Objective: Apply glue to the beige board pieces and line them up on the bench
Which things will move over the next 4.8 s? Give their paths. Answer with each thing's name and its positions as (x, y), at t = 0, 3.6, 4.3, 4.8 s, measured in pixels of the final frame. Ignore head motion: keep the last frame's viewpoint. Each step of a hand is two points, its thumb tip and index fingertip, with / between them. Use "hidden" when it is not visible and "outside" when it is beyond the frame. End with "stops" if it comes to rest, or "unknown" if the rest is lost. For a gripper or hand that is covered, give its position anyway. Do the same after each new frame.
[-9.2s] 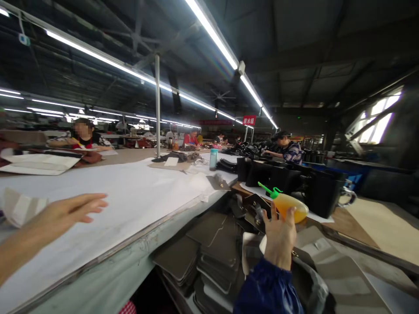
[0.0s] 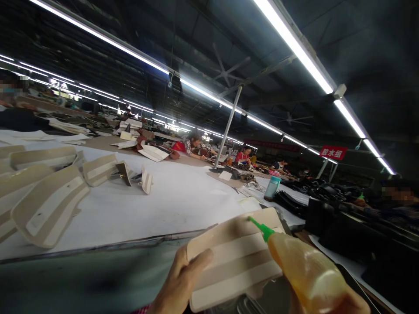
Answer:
yellow glue bottle with green nozzle: (304, 269) hidden outside outside
beige striped board piece: (234, 259) (93, 208) hidden hidden
left hand: (208, 248)/(207, 240) (91, 209)/(91, 207) unknown

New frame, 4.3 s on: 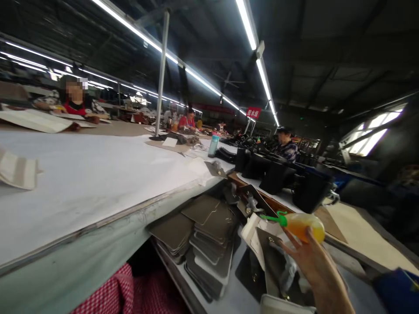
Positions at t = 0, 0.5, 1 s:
yellow glue bottle with green nozzle: (303, 227) (295, 232) (284, 226)
beige striped board piece: (254, 239) (256, 238) (231, 217)
right hand: (305, 221)/(300, 219) (298, 232)/(292, 229) (291, 225)/(280, 220)

